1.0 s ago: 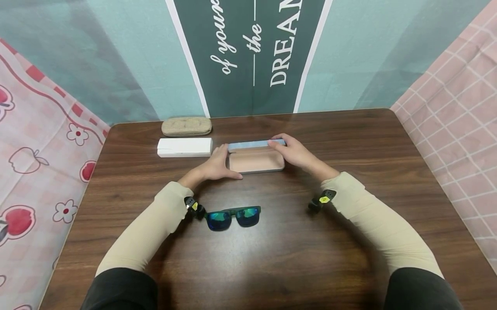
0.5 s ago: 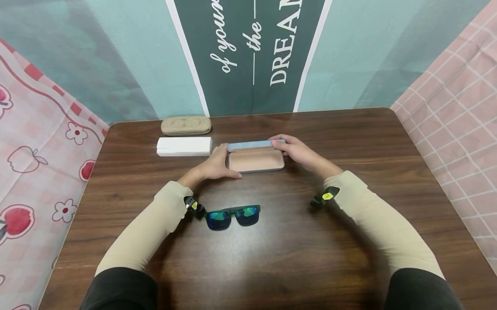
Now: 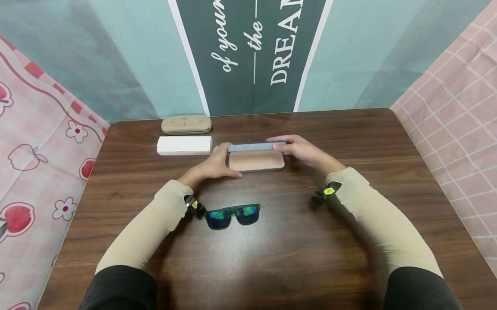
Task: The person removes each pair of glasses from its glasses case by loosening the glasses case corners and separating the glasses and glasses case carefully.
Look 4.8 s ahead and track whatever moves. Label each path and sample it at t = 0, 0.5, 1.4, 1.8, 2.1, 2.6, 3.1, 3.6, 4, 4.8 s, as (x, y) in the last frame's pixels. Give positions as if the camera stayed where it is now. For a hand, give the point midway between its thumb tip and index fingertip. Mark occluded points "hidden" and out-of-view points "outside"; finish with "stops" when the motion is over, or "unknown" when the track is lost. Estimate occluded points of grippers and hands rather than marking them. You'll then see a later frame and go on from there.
blue glasses case: (256, 158) (256, 158) (257, 158) (257, 158) (257, 158) (257, 159) (257, 159) (258, 158) (265, 150) (280, 140)
left hand: (242, 161) (240, 161) (241, 163) (242, 163) (242, 162) (243, 162) (243, 162) (243, 162) (247, 153) (264, 141)
right hand: (275, 143) (276, 146) (276, 159) (276, 160) (276, 160) (276, 160) (276, 161) (277, 160) (282, 152) (301, 138)

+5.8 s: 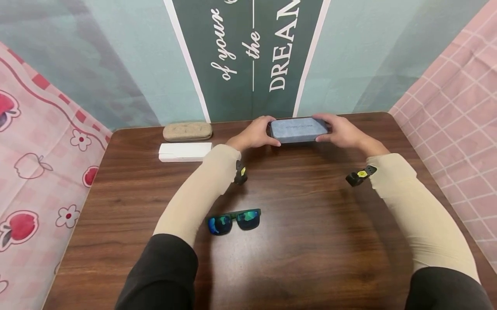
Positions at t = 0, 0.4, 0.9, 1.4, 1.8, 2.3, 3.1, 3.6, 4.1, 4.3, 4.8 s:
blue glasses case: (299, 130) (306, 125) (306, 122) (304, 128) (302, 127) (303, 124) (302, 123) (309, 124) stops
left hand: (284, 131) (288, 125) (291, 121) (291, 127) (290, 127) (290, 125) (287, 120) (289, 116) (287, 117) (283, 120) unknown
right hand: (321, 127) (325, 122) (327, 118) (326, 123) (326, 123) (325, 120) (324, 120) (320, 117) (316, 117) (312, 119) (301, 122)

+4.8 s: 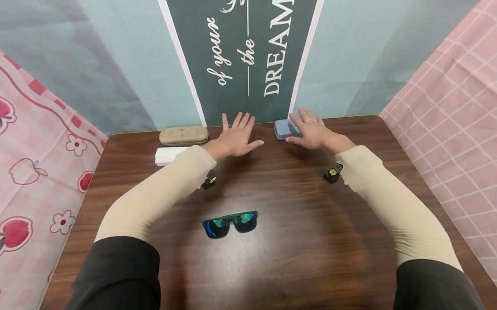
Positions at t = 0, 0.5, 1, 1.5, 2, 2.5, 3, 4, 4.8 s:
white glasses case: (174, 155) (174, 155) (174, 155) (174, 155) (174, 155) (174, 155) (174, 155) (189, 155) (188, 156)
right hand: (295, 125) (280, 130) unknown

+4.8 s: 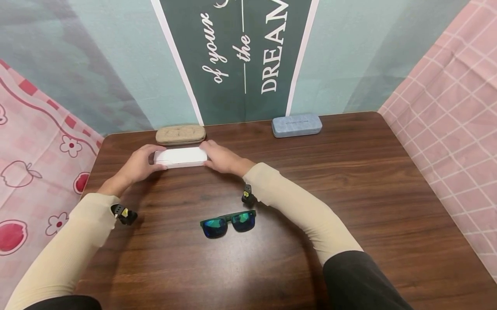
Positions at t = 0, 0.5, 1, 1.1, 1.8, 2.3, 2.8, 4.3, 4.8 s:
white glasses case: (181, 157) (184, 158) (190, 159) (192, 158) (204, 157) (216, 158) (230, 160) (243, 164) (243, 164)
left hand: (167, 158) (171, 159) (176, 159) (178, 158) (191, 157) (204, 159) (218, 161) (232, 164) (232, 164)
right hand: (204, 156) (207, 155) (214, 154) (216, 154) (230, 154) (243, 156) (257, 157) (269, 160) (268, 161)

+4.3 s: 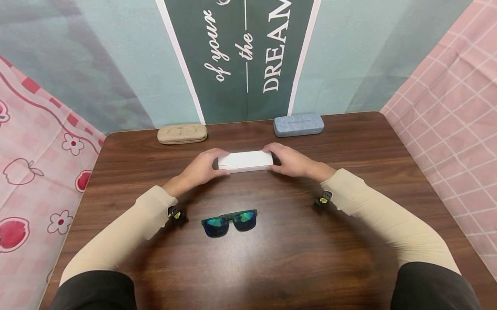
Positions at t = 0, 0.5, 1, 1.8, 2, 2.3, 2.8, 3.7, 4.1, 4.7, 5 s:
right hand: (271, 159) (269, 160) (269, 160) (269, 155) (269, 153) (268, 148) (268, 144) (268, 140) (268, 139) (268, 136) (266, 135)

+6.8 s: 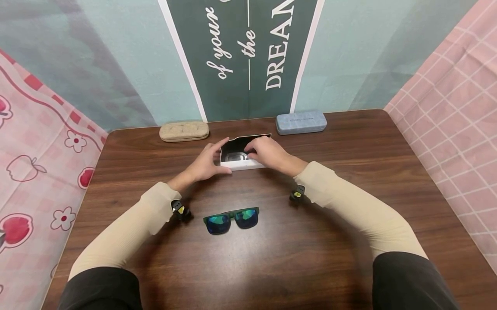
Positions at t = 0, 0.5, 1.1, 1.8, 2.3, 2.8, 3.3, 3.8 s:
clear-lens eyeglasses: (245, 157) (245, 156) (246, 156) (246, 153) (244, 147) (245, 144) (246, 146) (250, 150)
right hand: (250, 153) (250, 154) (255, 156) (256, 155) (252, 148) (256, 144) (255, 146) (257, 149)

